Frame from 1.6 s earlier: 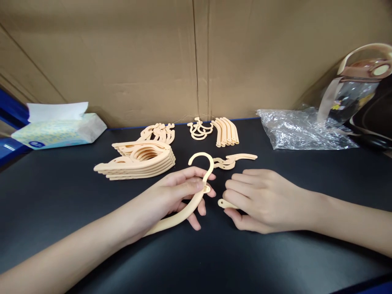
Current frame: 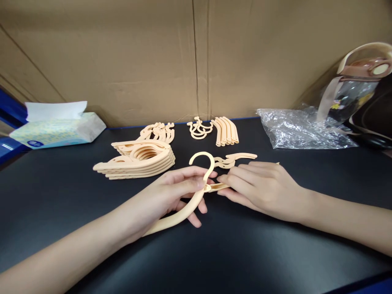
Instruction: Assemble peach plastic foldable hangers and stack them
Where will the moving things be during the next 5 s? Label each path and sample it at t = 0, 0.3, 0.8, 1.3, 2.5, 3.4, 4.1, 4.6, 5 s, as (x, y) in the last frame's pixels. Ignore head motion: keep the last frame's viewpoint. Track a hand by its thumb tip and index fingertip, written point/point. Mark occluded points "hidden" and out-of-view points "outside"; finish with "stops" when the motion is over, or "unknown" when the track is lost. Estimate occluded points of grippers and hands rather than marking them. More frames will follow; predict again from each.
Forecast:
peach hanger arm with hook: (194, 202) (197, 204) (198, 206) (197, 206) (194, 203) (196, 204) (195, 210) (200, 193) (199, 192)
peach curved hanger arm: (224, 185) (223, 189) (224, 191) (226, 191) (223, 197) (224, 200) (227, 200) (230, 182) (229, 174)
left hand: (212, 181)/(221, 176) (215, 185)/(222, 178) (220, 190)/(216, 193) (219, 191)/(216, 191) (215, 188)/(213, 192) (222, 190)/(212, 197) (220, 197)/(213, 190) (224, 205)/(219, 206) (221, 204)/(217, 210)
right hand: (222, 188)/(230, 187) (222, 190)/(232, 188) (223, 190)/(237, 193) (222, 192)/(238, 195) (223, 201)/(230, 196) (221, 204)/(232, 199) (220, 205)/(231, 198) (219, 192)/(226, 185) (219, 191)/(221, 180)

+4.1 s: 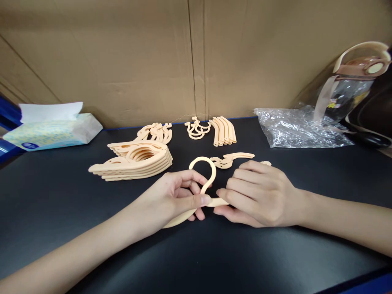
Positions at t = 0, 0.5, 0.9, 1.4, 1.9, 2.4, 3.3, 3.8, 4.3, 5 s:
peach hanger arm with hook: (191, 211) (196, 194) (195, 193) (196, 192) (197, 192) (199, 202) (226, 215) (226, 207) (229, 206) (235, 203)
peach curved hanger arm: (223, 201) (226, 183) (225, 175) (216, 170) (211, 166) (211, 166) (216, 167) (215, 168) (222, 178) (232, 177)
left hand: (216, 198)/(210, 191) (220, 206)/(215, 206) (217, 204)/(213, 210) (215, 200)/(217, 208) (215, 202)/(212, 211) (211, 211)/(197, 223) (216, 223)/(219, 217) (212, 209)/(216, 206) (210, 203)/(210, 197) (205, 202)/(208, 203)
right hand: (216, 206)/(228, 198) (215, 193)/(223, 185) (215, 191)/(217, 180) (217, 195)/(209, 184) (216, 199)/(206, 185) (216, 210)/(199, 189) (225, 188)/(220, 185) (232, 180)/(216, 172) (228, 179)/(220, 181) (234, 149)/(229, 153)

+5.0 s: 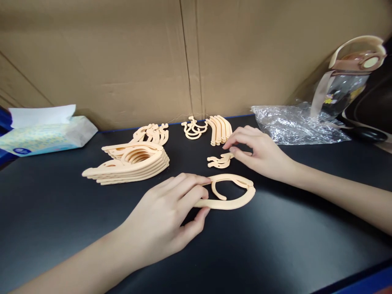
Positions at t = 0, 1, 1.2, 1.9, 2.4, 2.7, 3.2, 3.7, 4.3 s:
peach hanger arm with hook: (233, 203) (234, 203) (235, 201) (225, 205) (225, 205) (225, 205) (225, 205) (222, 211) (222, 206)
peach curved hanger arm: (229, 176) (230, 175) (231, 174) (208, 182) (208, 182) (208, 182) (208, 182) (214, 179) (216, 178)
peach notched hanger end piece: (225, 157) (228, 153) (228, 153) (218, 170) (214, 174) (208, 178) (207, 198) (208, 212) (207, 215)
left hand: (203, 203)/(206, 204) (207, 204)/(208, 206) (210, 211)/(215, 200) (206, 207)/(215, 196) (197, 192)/(203, 197) (199, 194)/(209, 191) (209, 204)/(214, 192) (213, 214)/(205, 214) (213, 218)/(201, 221)
right hand: (231, 148)/(226, 152) (219, 160)/(224, 161) (224, 156)/(225, 156) (224, 187)/(220, 188) (225, 182)/(224, 190) (223, 186)/(224, 197) (219, 195)/(219, 196) (218, 197)/(218, 200) (217, 204)/(218, 198)

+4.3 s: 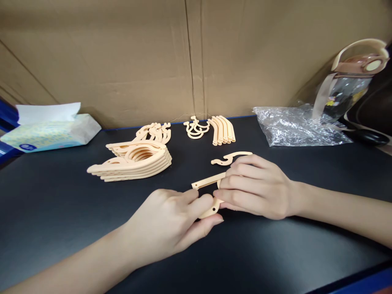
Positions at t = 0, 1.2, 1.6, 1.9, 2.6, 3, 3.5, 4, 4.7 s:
peach hanger arm with hook: (224, 204) (216, 198) (216, 190) (215, 186) (218, 187) stops
peach curved hanger arm: (218, 177) (220, 171) (219, 166) (222, 155) (226, 152) (223, 151) stops
peach notched hanger end piece: (209, 212) (201, 199) (198, 201) (196, 200) (193, 188) (193, 193) stops
left hand: (215, 215)/(202, 219) (199, 202)/(196, 211) (198, 202)/(195, 210) (197, 198)/(192, 209) (189, 191)/(186, 204) (204, 194)/(187, 205) (213, 197)/(188, 205) (210, 199)/(186, 208) (210, 200)/(187, 207)
right hand: (219, 202)/(220, 196) (219, 203)/(225, 198) (217, 195)/(222, 190) (217, 190)/(221, 187) (219, 189)/(228, 188) (218, 192)/(226, 188) (219, 194)/(225, 189) (220, 192)/(226, 191) (220, 193)/(215, 187)

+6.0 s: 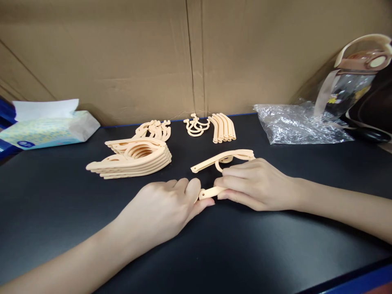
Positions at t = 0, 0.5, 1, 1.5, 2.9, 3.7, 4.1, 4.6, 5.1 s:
peach hanger arm with hook: (216, 190) (216, 189) (216, 188) (216, 188) (226, 195) (230, 198) (231, 206) stops
peach curved hanger arm: (223, 154) (223, 153) (223, 153) (223, 152) (216, 160) (213, 160) (213, 157) stops
peach notched hanger end piece: (198, 197) (196, 197) (195, 196) (195, 196) (137, 198) (141, 196) (182, 204) (208, 192) (213, 199)
left hand: (215, 201)/(186, 204) (208, 196)/(191, 201) (205, 195)/(190, 200) (207, 194)/(189, 201) (206, 210)/(194, 220) (207, 217)/(195, 224) (207, 227)/(198, 232) (194, 226)/(208, 228) (211, 213)/(208, 203)
right hand: (221, 193)/(219, 189) (221, 191)/(218, 187) (220, 190)/(217, 188) (220, 191)/(218, 187) (218, 209)/(220, 188) (220, 171)/(213, 172) (221, 167)/(213, 169) stops

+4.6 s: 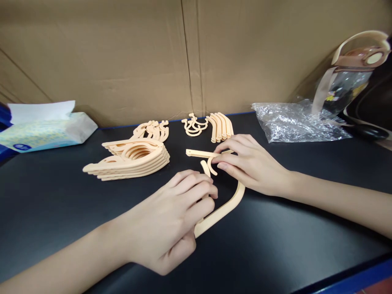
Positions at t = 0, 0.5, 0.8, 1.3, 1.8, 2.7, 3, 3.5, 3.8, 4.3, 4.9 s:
peach hanger arm with hook: (230, 205) (231, 208) (231, 208) (229, 205) (229, 203) (222, 194) (222, 192) (225, 192) (221, 203) (182, 215) (190, 185)
peach curved hanger arm: (212, 154) (212, 154) (213, 153) (213, 154) (212, 158) (212, 167) (212, 168) (211, 168) (225, 177) (212, 211) (199, 208)
peach notched hanger end piece: (206, 192) (211, 199) (211, 201) (209, 206) (207, 204) (207, 185) (209, 183) (208, 180) (206, 182) (196, 185) (201, 178)
left hand: (192, 227)/(206, 228) (209, 213)/(206, 203) (219, 237)/(209, 204) (208, 220)/(211, 210) (206, 214)/(213, 206) (200, 193)/(205, 189) (199, 190)/(205, 188) (197, 187)/(201, 186) (194, 185)/(204, 181) (196, 188)/(205, 176) (190, 178)/(200, 180)
right hand: (220, 164)/(214, 167) (219, 164)/(214, 167) (218, 165)/(214, 165) (219, 164)/(214, 167) (220, 166)/(215, 170) (218, 176)/(215, 177) (217, 176)/(214, 177) (221, 173)/(217, 176) (222, 172)/(220, 176) (218, 185)/(213, 182) (220, 174)/(221, 174)

